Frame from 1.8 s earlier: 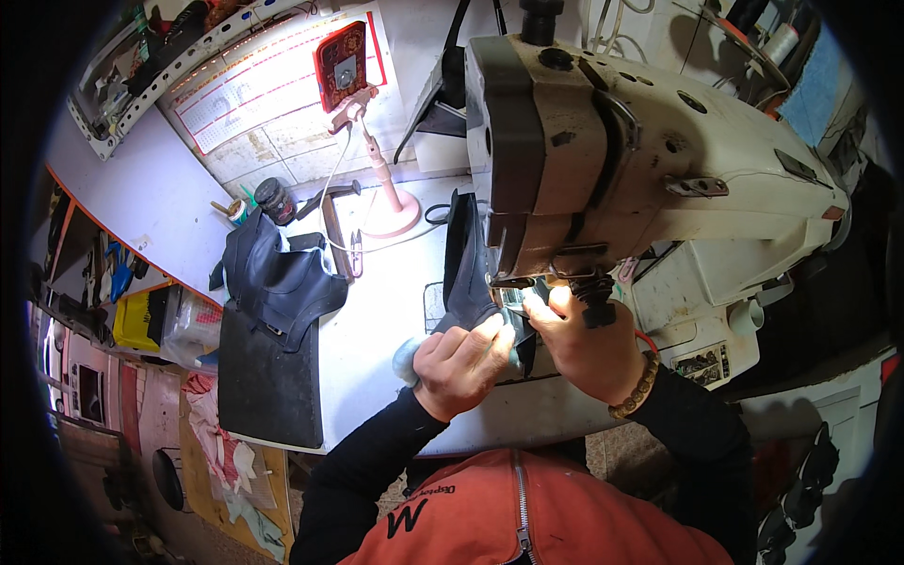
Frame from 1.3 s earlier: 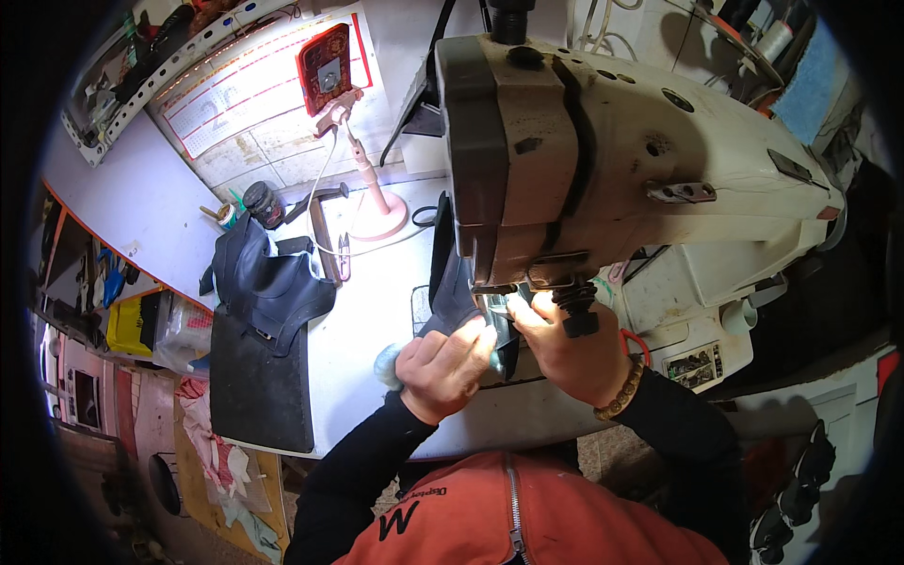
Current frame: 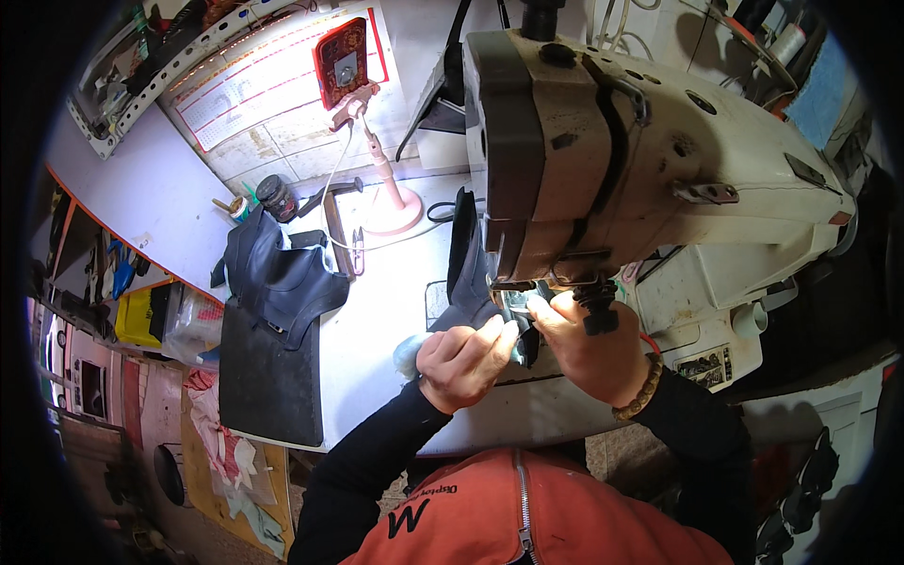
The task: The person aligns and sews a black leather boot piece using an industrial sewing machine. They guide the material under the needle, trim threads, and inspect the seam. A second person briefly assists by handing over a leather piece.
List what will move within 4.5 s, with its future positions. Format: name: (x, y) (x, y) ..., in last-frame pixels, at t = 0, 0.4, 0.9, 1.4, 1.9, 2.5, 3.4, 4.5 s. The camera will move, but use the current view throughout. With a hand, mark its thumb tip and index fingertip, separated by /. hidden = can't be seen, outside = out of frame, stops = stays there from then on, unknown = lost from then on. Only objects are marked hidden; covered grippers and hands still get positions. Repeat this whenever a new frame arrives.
black leather boot upper with fleece lining: (470, 294) (470, 291) (469, 295) (471, 296) (470, 296) (468, 295) (480, 293) (469, 258)
left hand: (490, 342)/(512, 328) (486, 336)/(506, 321) (483, 339)/(504, 327) (477, 341)/(498, 322) (478, 340)/(501, 322) (475, 333)/(492, 326) (471, 278)/(480, 263) (469, 276)/(471, 256)
right hand: (549, 329)/(547, 320) (550, 329)/(546, 321) (547, 334)/(553, 335) (540, 344)/(549, 348) (543, 346)/(541, 343) (538, 338)/(549, 339) (600, 364)/(617, 321) (862, 231)/(862, 227)

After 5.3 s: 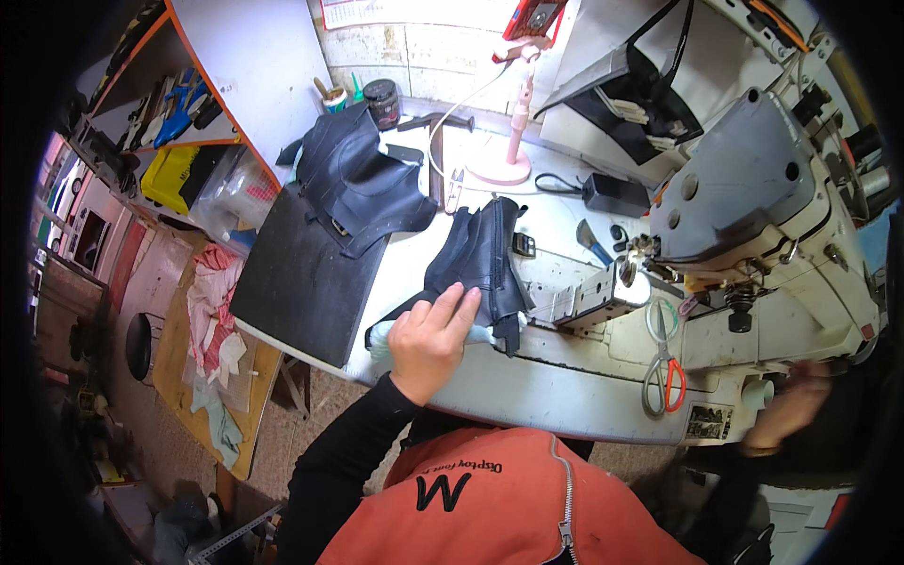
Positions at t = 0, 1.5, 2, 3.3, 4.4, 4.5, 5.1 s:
black leather boot upper with fleece lining: (477, 271) (495, 305) (488, 302) (478, 311) (483, 321) (483, 321) (476, 320)
small thread snips: hidden (552, 356) (532, 338) (525, 334) (560, 366) (559, 375) (551, 379)
left hand: (455, 316)/(475, 289) (497, 334)/(502, 322) (493, 332)/(487, 331) (509, 352)/(507, 350) (426, 343)/(421, 315) (445, 358)/(444, 325) (498, 398)/(502, 367)
right hand: (800, 382)/(805, 363) (546, 364)/(555, 352) (531, 351)/(541, 338) (527, 344)/(535, 337) (544, 369)/(549, 368) (541, 376)/(544, 377) (542, 374)/(518, 387)

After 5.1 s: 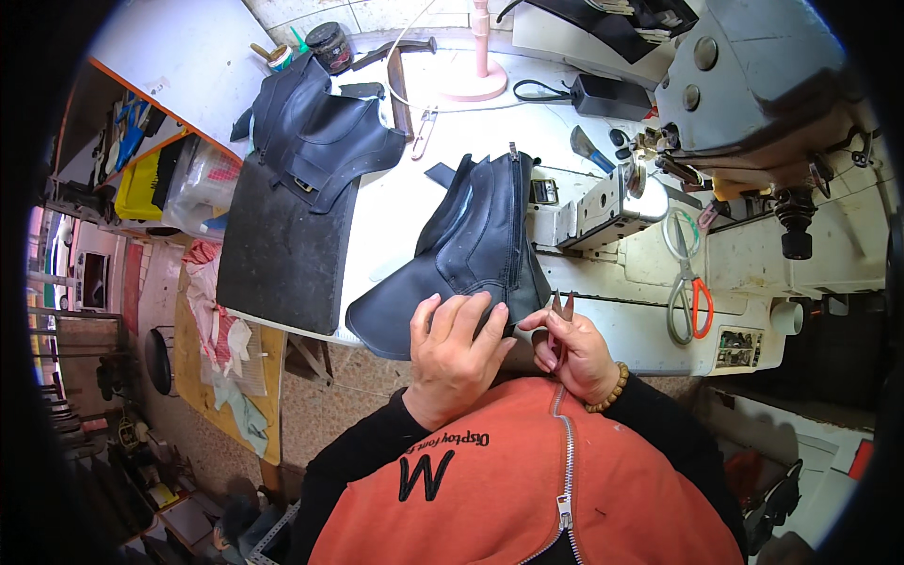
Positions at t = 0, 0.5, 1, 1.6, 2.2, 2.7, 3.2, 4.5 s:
black leather boot upper with fleece lining: (463, 257) (446, 246) (474, 260) (477, 223) (478, 213) (481, 221) (477, 208) (467, 206)
small thread snips: (561, 316) (501, 260) (430, 197) (463, 212) (477, 227) (613, 288) (628, 293) (628, 293)
left hand: (503, 344)/(501, 309) (385, 213)/(384, 199) (427, 258)/(394, 230) (435, 270)/(435, 265) (471, 286)/(478, 263) (468, 266)/(469, 253) (475, 284)/(487, 269) (423, 274)/(390, 253)
right hand: (550, 311)/(524, 329) (472, 200)/(468, 191) (421, 218)/(416, 214) (450, 224)/(456, 232) (464, 239)/(472, 247) (620, 294)/(621, 281) (495, 276)/(486, 262) (450, 298)/(457, 261)

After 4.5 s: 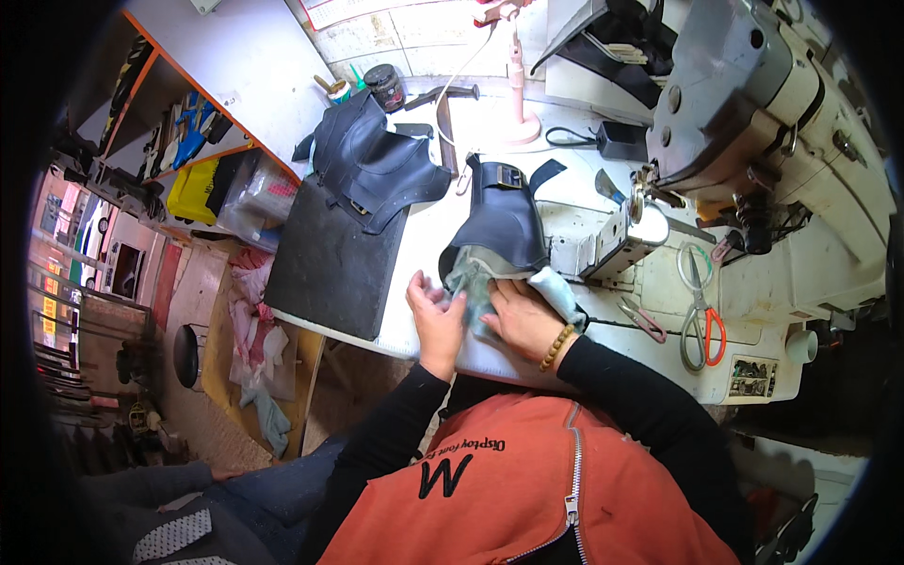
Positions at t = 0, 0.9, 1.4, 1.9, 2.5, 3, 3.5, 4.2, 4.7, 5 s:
black leather boot upper with fleece lining: (501, 237) (520, 279) (531, 293) (531, 272) (563, 332) (572, 291) (592, 254) (598, 256) (601, 253) (609, 256)
left hand: (459, 295)/(431, 275) (460, 301)/(459, 278) (478, 246)/(493, 239) (526, 307)/(527, 260) (518, 334)/(536, 317) (568, 321)/(580, 305) (591, 231)/(605, 241) (600, 235)/(611, 248) (534, 273)/(544, 234) (596, 294)/(633, 263)
right hand: (481, 316)/(490, 285) (553, 270)/(541, 256) (552, 290)/(541, 275) (562, 292)/(549, 269) (573, 314)/(579, 298) (622, 253)/(640, 253) (640, 219)/(638, 192) (656, 227)/(667, 196) (669, 308)/(670, 269) (671, 315)/(665, 284)

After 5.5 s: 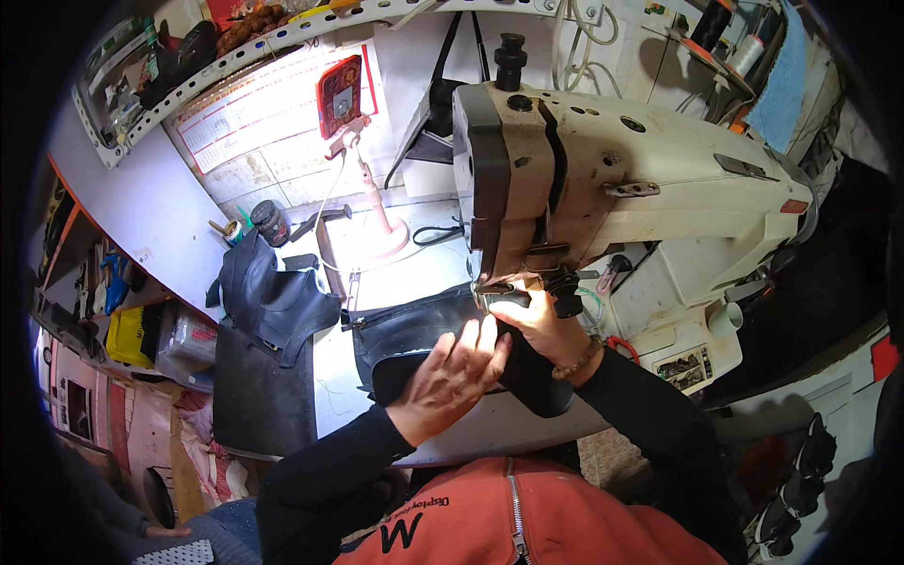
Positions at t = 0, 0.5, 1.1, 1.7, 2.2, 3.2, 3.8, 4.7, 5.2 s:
black leather boot upper with fleece lining: (452, 339) (445, 334) (473, 338) (477, 341) (480, 338) (476, 349) stops
right hand: (493, 311)/(495, 286) (526, 379)/(526, 373) (560, 331)/(567, 311) (550, 326)/(512, 330) (561, 314)/(520, 318) (798, 162)/(799, 161) (815, 206)/(813, 198) (815, 191)/(813, 183) (674, 308)/(678, 278)

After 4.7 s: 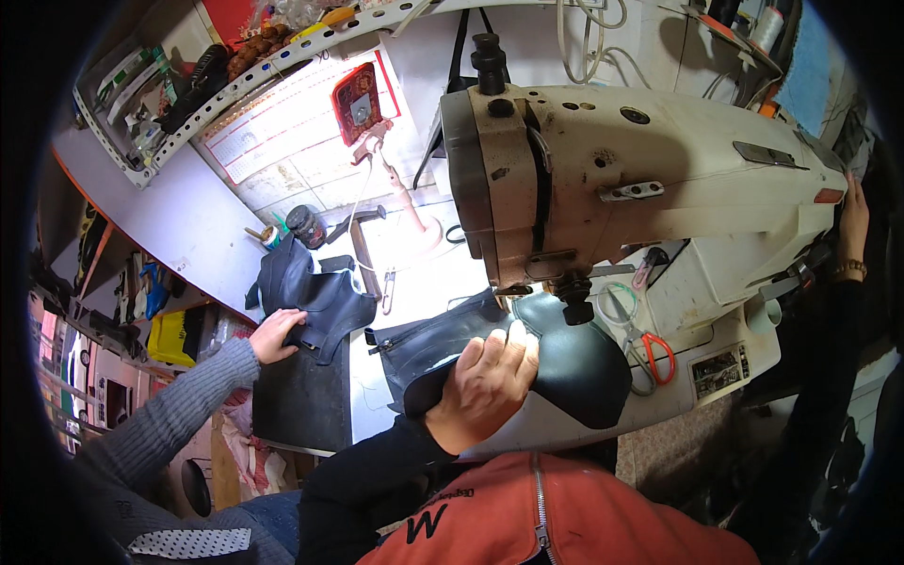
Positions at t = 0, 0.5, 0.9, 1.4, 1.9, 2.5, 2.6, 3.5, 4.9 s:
black leather boot upper with fleece lining: (501, 353) (504, 351) (511, 348) (521, 353) (518, 353) (529, 356) (519, 355) (507, 347) (509, 356)
left hand: (520, 369)/(531, 337) (523, 369)/(533, 336) (517, 392)/(530, 348) (505, 355)/(519, 332) (477, 336)/(472, 329) (501, 362)/(511, 352) (468, 352)/(476, 342) (500, 371)/(515, 334) (491, 301)/(472, 304)
right hand: (850, 177)/(847, 168) (704, 308)/(709, 276) (584, 303)/(538, 320) (610, 307)/(540, 316) (581, 322)/(547, 319) (569, 320)/(554, 295) (567, 312)/(555, 295) (542, 296)/(534, 287) (548, 304)/(542, 285)

